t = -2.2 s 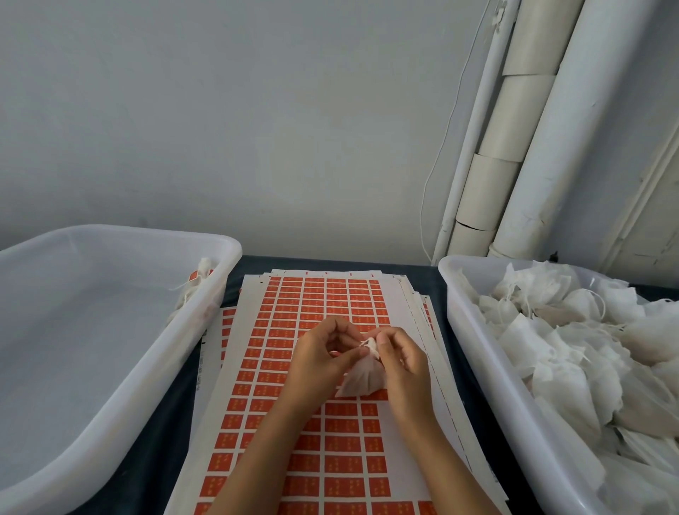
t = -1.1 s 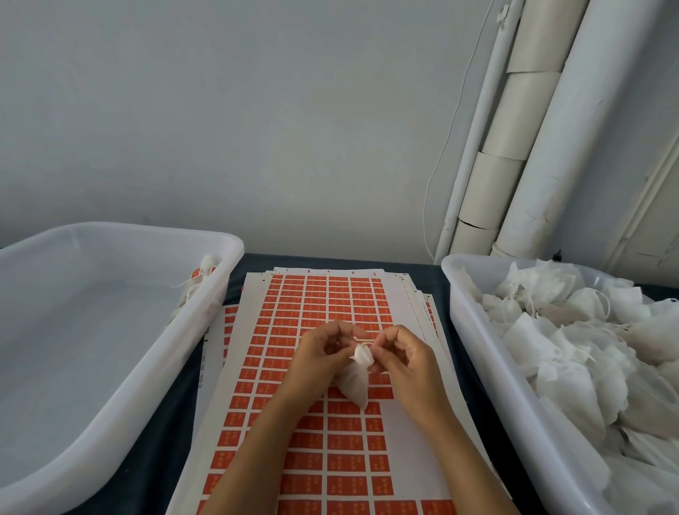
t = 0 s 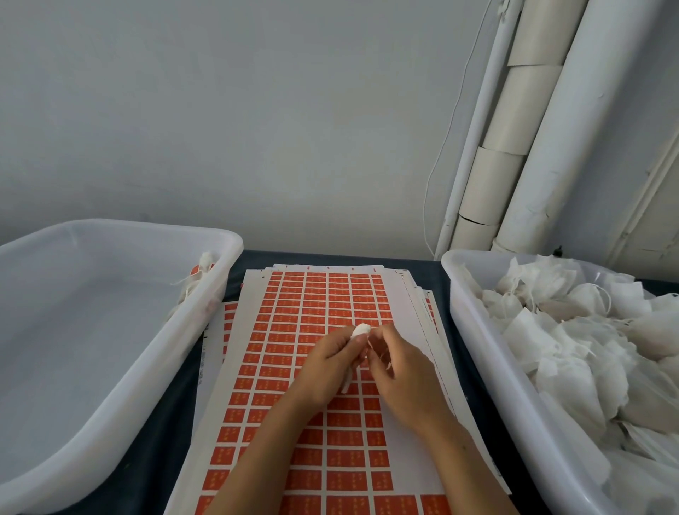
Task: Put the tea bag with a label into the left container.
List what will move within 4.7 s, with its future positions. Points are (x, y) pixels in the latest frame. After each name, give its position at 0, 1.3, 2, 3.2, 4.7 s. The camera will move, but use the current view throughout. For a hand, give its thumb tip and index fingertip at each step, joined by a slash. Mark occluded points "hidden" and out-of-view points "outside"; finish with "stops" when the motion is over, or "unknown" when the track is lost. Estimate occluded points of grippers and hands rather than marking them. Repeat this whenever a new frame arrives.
white drawstring tea bag: (353, 361) (356, 341) (363, 370) (362, 368) (336, 363)
red sticker label: hidden (383, 388) (383, 388) (383, 388) (353, 318)
left hand: (362, 329)/(372, 355) (363, 333)/(360, 354) (377, 348)/(375, 362) (372, 345)/(371, 361) (348, 320)/(356, 325)
right hand: (359, 348)/(359, 333) (380, 335)/(380, 352) (408, 386)/(401, 383) (393, 378)/(398, 376) (367, 317)/(367, 316)

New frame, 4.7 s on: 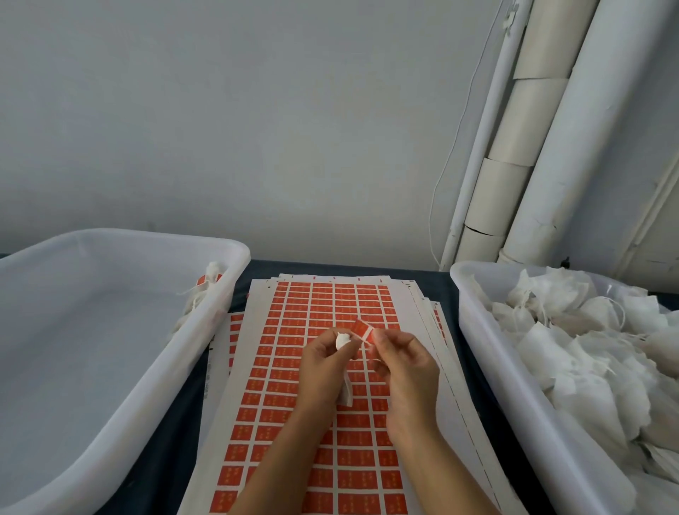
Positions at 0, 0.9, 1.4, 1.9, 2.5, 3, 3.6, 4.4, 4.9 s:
white drawstring tea bag: (345, 377) (353, 385) (354, 385) (351, 387) (347, 386) (351, 389) (352, 392) (348, 390) (349, 397)
red sticker label: (363, 331) (371, 337) (369, 339) (367, 340) (366, 344) (370, 347) (372, 351) (381, 350) (377, 352)
left hand: (357, 333)/(365, 339) (366, 338)/(371, 347) (364, 339)/(369, 351) (364, 343)/(371, 351) (364, 338)/(371, 353) (367, 340)/(371, 355) (368, 342)/(370, 363) (367, 344)/(368, 356) (361, 328)/(382, 372)
right hand: (376, 330)/(376, 330) (379, 337)/(381, 340) (375, 341)/(379, 340) (373, 341)/(378, 342) (375, 340)/(372, 347) (380, 343)/(378, 353) (375, 344)/(375, 345) (384, 341)/(386, 347) (381, 342)/(382, 339)

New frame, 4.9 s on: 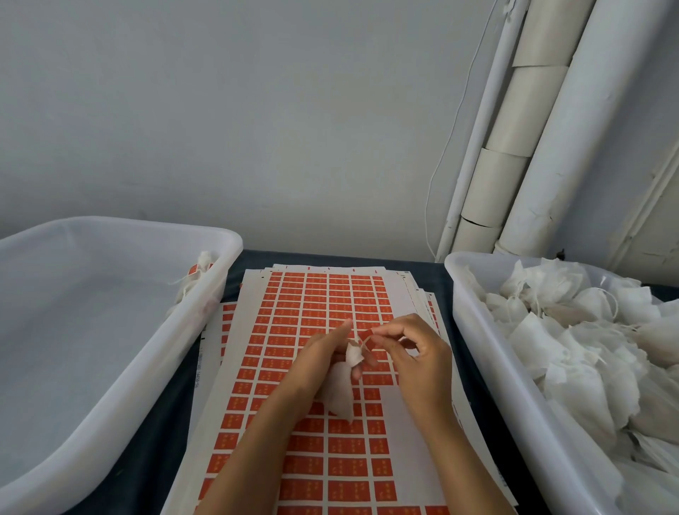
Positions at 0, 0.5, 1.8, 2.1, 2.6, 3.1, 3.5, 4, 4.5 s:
red sticker label: (369, 342) (364, 333) (374, 343) (373, 345) (375, 343) (373, 345) (371, 340) (369, 338) (383, 338)
left hand: (353, 318)/(374, 361) (359, 332)/(365, 342) (369, 341)/(377, 358) (373, 342)/(384, 359) (372, 343)/(380, 360) (365, 339)/(377, 364) (376, 339)/(377, 359) (369, 338)/(379, 356) (376, 332)/(380, 350)
right hand: (373, 332)/(374, 328) (372, 332)/(379, 317) (374, 332)/(376, 337) (371, 332)/(374, 340) (374, 332)/(377, 338) (370, 334)/(373, 341) (367, 333)/(375, 335) (372, 330)/(365, 346) (383, 326)/(369, 324)

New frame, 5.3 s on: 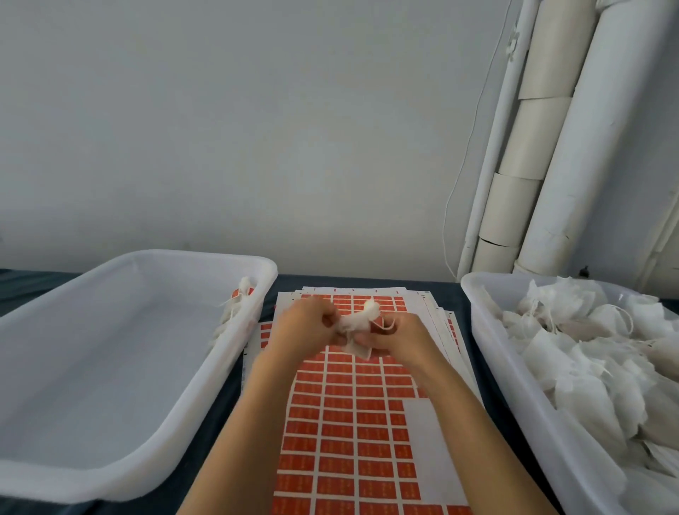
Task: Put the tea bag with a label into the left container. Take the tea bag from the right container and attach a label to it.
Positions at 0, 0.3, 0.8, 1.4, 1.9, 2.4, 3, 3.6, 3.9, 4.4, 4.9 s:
white drawstring tea bag: (358, 328) (272, 269) (203, 315) (200, 340) stops
red sticker label: (326, 288) (298, 265) (218, 299) (195, 324) stops
white drawstring tea bag: hidden hidden hidden hidden hidden (483, 290) (484, 274) (389, 339) (380, 357) (371, 366) (365, 375)
left hand: (348, 332)/(345, 325) (259, 281)/(257, 274) (193, 331)/(188, 327) (214, 304)/(207, 304) (380, 283)/(380, 284) (476, 298)/(468, 282) (490, 289)/(475, 270) (395, 329)/(392, 339) (377, 335)/(380, 366) (400, 350)/(389, 347) (388, 349)/(384, 350)
right hand: (349, 331)/(360, 325) (271, 273)/(280, 278) (222, 301)/(223, 303) (228, 284)/(215, 289) (414, 256)/(402, 263) (498, 291)/(486, 282) (486, 258)/(486, 262) (400, 309)/(397, 312) (390, 332)/(387, 334) (393, 348)/(389, 354) (391, 348)/(391, 356)

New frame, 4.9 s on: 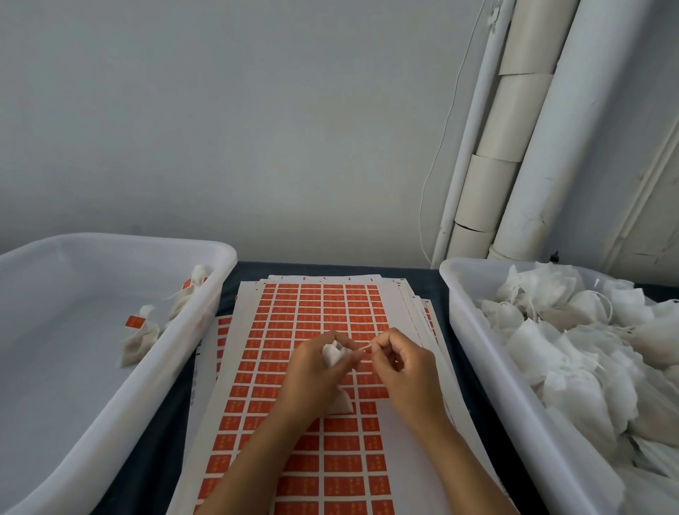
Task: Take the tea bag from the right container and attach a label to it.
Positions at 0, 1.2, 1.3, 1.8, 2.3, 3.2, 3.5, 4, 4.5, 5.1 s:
left hand: (363, 346)/(359, 348) (333, 318)/(359, 311) (333, 321)/(355, 315) (334, 338)/(344, 331) (347, 347)/(335, 342) (361, 360)/(353, 337) (356, 362)/(351, 340) (345, 359)/(344, 340) (345, 358)/(354, 343) (361, 352)/(356, 354)
right hand: (366, 345)/(367, 355) (328, 373)/(333, 351) (340, 363)/(340, 354) (342, 364)/(332, 359) (344, 361)/(340, 360) (358, 344)/(351, 346) (361, 347)/(355, 341) (354, 356)/(347, 347) (358, 352)/(360, 357) (362, 349)/(366, 354)

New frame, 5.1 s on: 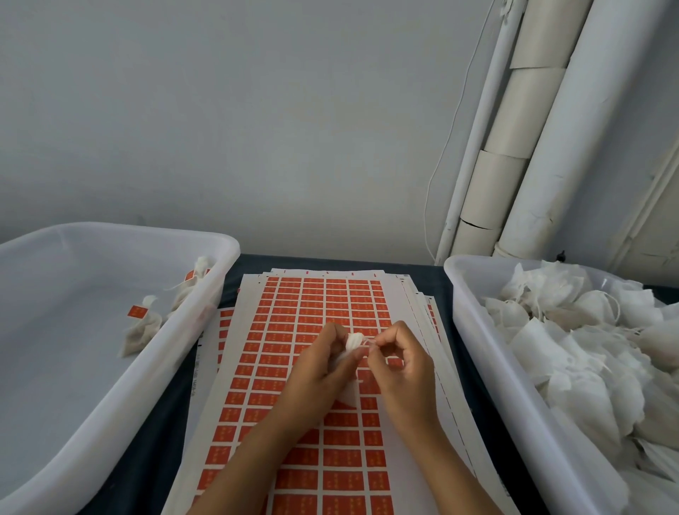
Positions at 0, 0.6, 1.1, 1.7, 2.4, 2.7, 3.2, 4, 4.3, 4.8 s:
white drawstring tea bag: (349, 372) (352, 374) (348, 384) (345, 390) stops
left hand: (363, 347)/(357, 349) (364, 343)/(360, 359) (361, 350)/(357, 366) stops
right hand: (364, 344)/(368, 349) (391, 333)/(398, 345) (390, 339)/(393, 344) (402, 391)/(396, 382) (390, 385)/(388, 370) (395, 388)/(392, 376) (383, 393)/(384, 367) (402, 378)/(402, 376) (404, 381)/(398, 379) (393, 369)/(408, 369)

